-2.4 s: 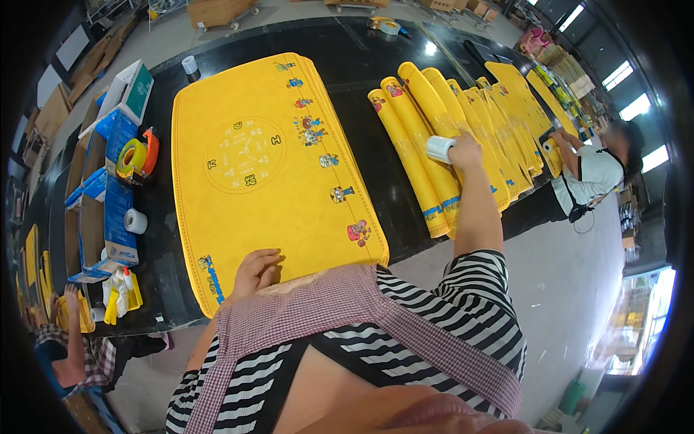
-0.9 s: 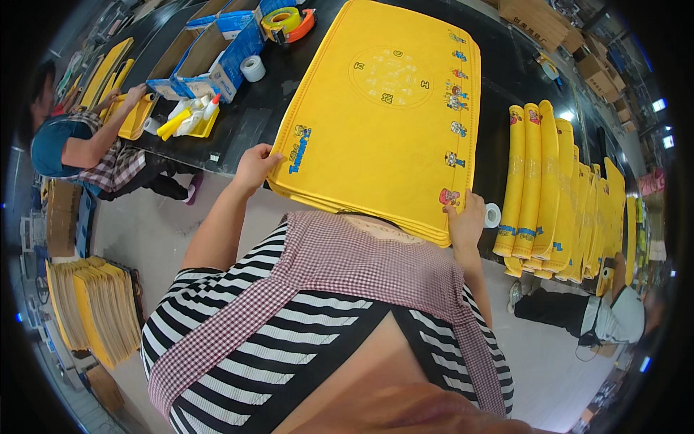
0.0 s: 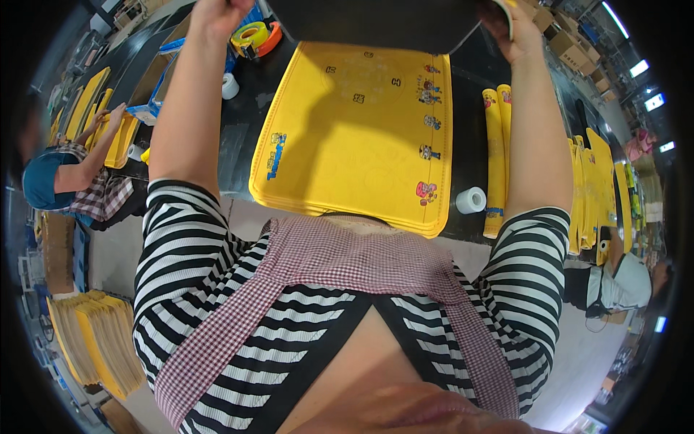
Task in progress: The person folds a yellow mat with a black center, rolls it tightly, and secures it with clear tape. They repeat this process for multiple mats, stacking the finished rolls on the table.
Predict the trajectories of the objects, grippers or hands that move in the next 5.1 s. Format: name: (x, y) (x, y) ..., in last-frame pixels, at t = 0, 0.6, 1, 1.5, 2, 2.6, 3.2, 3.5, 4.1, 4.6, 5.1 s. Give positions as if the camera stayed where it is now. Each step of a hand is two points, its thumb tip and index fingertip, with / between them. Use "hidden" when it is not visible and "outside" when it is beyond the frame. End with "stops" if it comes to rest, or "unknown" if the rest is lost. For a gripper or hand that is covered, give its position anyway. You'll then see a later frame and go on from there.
yellow mat with black backing: (374, 20) (352, 122) (375, 22) (363, 80) (357, 88) (360, 90) (363, 100) (361, 101) (358, 120) (354, 138) (353, 146)
left hand: outside (194, 97)/(206, 79) unknown
right hand: (496, 1)/outside (497, 156)/(491, 136) unknown

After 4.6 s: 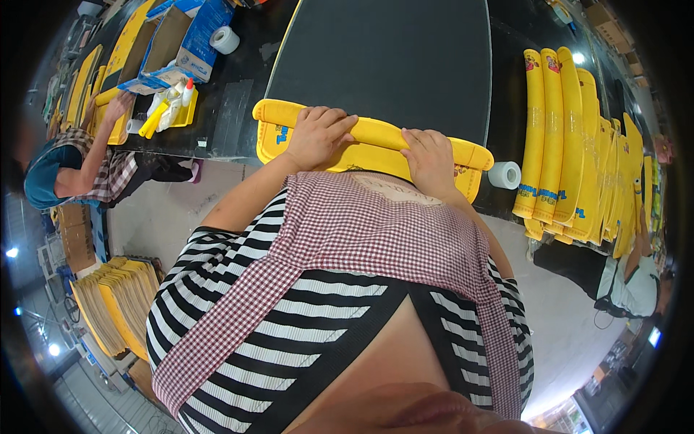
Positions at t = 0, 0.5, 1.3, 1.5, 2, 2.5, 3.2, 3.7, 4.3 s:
left hand: (352, 138)/(356, 118) (350, 150)/(352, 141) (337, 143)/(347, 129) (325, 141)/(338, 126) (329, 125)/(311, 120) (320, 126)/(303, 121) (309, 121)/(294, 120) (302, 125)/(304, 120) (301, 111)/(309, 100)
right hand: (404, 150)/(405, 129) (401, 164)/(397, 153) (413, 164)/(404, 148) (420, 171)/(406, 145) (433, 149)/(436, 144) (433, 153)/(443, 156) (452, 160)/(452, 157) (450, 167)/(451, 163) (451, 155)/(450, 142)

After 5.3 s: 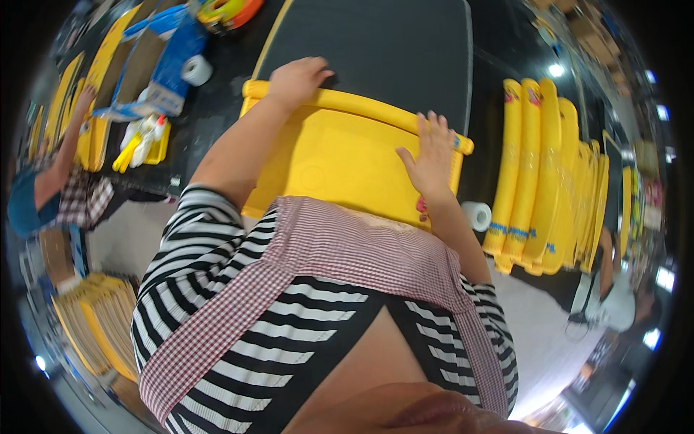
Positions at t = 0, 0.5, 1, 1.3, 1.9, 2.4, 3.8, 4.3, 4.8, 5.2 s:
yellow mat with black backing: (367, 85) (374, 68) (345, 149) (348, 147) (350, 157) (354, 154) (380, 80) (360, 166) (360, 111) (364, 125)
left hand: (327, 75)/(322, 69) (330, 87)/(333, 64) (305, 195)/(305, 170) (258, 153)/(248, 138) (249, 167)/(237, 153) (264, 145)/(252, 129) (375, 98)/(375, 76) (353, 195)/(355, 166) (383, 137)/(372, 119) (309, 110)/(311, 105)
right hand: (401, 146)/(421, 116) (411, 107)/(421, 93) (393, 219)/(400, 202) (427, 215)/(429, 202) (438, 222)/(442, 210) (440, 202)/(446, 187) (395, 102)/(407, 82) (375, 199)/(389, 170) (411, 126)/(416, 115) (460, 162)/(466, 152)

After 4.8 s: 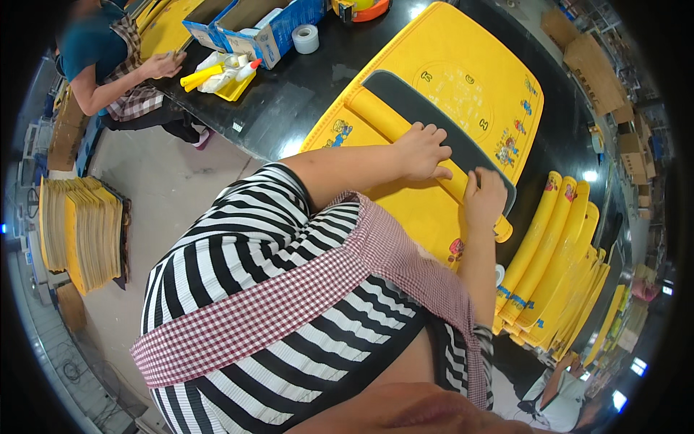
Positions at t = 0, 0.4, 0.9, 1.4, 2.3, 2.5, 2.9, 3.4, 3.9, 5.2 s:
yellow mat with black backing: (434, 146) (431, 159) (426, 170) (425, 170) (446, 160) (443, 150) (446, 151) (426, 173) (410, 193) (406, 195)
roll of clear tape: (499, 275) (499, 275) (499, 275) (499, 275) (499, 275) (499, 275) (490, 272) (504, 283) (454, 195) (399, 221)
left hand: (445, 176)/(440, 157) (392, 126)/(395, 122) (347, 109)/(337, 92) (340, 110)/(331, 94) (421, 173)/(448, 147) (423, 161)/(444, 134) (426, 155)/(445, 131) (413, 182)/(432, 161) (397, 210)/(409, 174) (411, 157)/(413, 147)
right hand: (470, 177)/(477, 169) (494, 222)/(501, 215) (488, 236)/(499, 231) (481, 226)/(496, 224) (501, 190)/(508, 196) (513, 204)/(521, 198) (504, 271)/(507, 255) (501, 271)/(510, 264) (453, 184)/(447, 181) (410, 216)/(433, 175)

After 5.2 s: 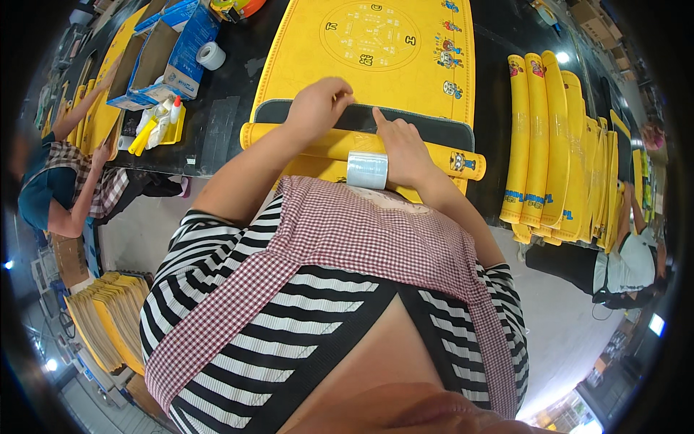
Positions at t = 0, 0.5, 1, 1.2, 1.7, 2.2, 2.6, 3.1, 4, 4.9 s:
yellow mat with black backing: (363, 143) (361, 120) (369, 97) (370, 76) (376, 73) (376, 101) (380, 66) (379, 40) (385, 71) (390, 67)
roll of clear tape: (368, 170) (383, 132) (375, 90) (380, 47) (386, 75) (379, 148) (391, 40) (385, 57) (400, 39) (435, 146)
left hand: (349, 105)/(347, 95) (347, 133)/(352, 102) (356, 103)/(359, 75) (356, 85)/(358, 57) (356, 84)/(366, 61) (357, 84)/(356, 65) (363, 88)/(371, 65) (368, 51)/(368, 31) (377, 90)/(381, 59) (399, 78)/(381, 61)
right hand: (378, 160)/(381, 112) (377, 131)/(374, 91) (368, 96)/(370, 81) (375, 51)/(377, 47) (377, 86)/(371, 67) (373, 141)/(368, 117) (382, 49)/(386, 35) (381, 70)/(380, 45) (398, 43)/(395, 35) (425, 137)/(430, 116)

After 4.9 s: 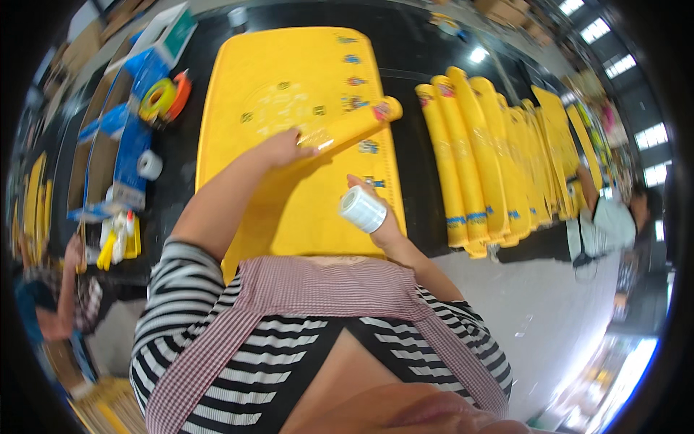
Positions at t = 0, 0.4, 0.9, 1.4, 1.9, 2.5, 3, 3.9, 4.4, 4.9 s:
yellow mat with black backing: (309, 141) (413, 124) (509, 159) (505, 154) stops
yellow mat with black backing: (295, 152) (295, 152) (295, 152) (295, 152) (295, 152) (277, 183) (272, 184) (308, 64) (298, 91) (286, 130)
roll of clear tape: (363, 209) (425, 267) (541, 219) (552, 225) (421, 213) (428, 212) stops
left hand: (317, 153)/(299, 138) (433, 135)/(415, 118) (383, 224)/(398, 204) (261, 271)/(264, 257) (268, 273)/(274, 262) (266, 246)/(266, 235) (206, 247)/(205, 242) unknown
right hand: (353, 203)/(353, 180) (398, 253)/(417, 222) (542, 223)/(542, 216) (547, 223)/(546, 218) (433, 207)/(433, 202) (374, 244)/(370, 225) (404, 223)/(399, 210) unknown

